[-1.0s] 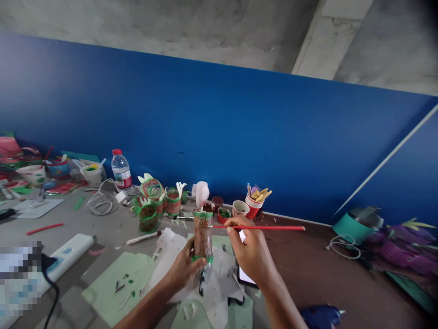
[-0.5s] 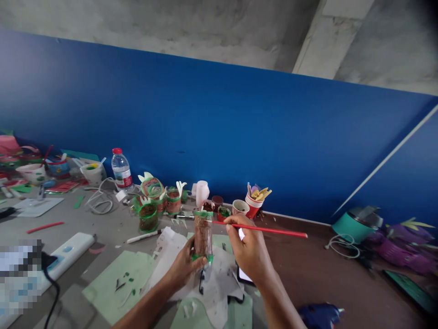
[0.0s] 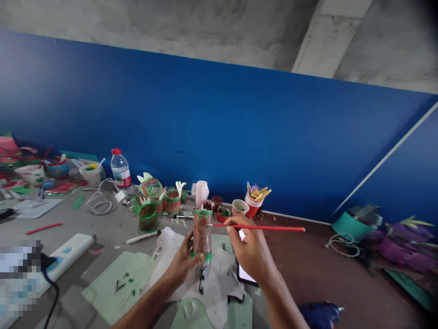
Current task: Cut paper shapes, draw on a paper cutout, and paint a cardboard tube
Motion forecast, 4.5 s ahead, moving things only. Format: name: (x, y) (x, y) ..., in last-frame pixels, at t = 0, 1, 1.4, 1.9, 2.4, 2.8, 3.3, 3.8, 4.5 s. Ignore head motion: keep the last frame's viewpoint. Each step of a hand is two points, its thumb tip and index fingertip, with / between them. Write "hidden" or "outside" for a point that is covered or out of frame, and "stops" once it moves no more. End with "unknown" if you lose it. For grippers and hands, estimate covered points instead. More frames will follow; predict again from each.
long red paintbrush: (257, 227) (260, 228) (265, 230) (260, 232) (264, 230) (261, 233) (260, 231) (262, 235) (260, 235)
left hand: (201, 254)/(199, 227) (201, 251)/(202, 234) (201, 250)/(202, 233) (200, 250)/(202, 232) (198, 248)/(201, 233) (197, 246)/(202, 233) (198, 247)/(202, 233) (193, 243)/(199, 234) (189, 238)/(199, 239)

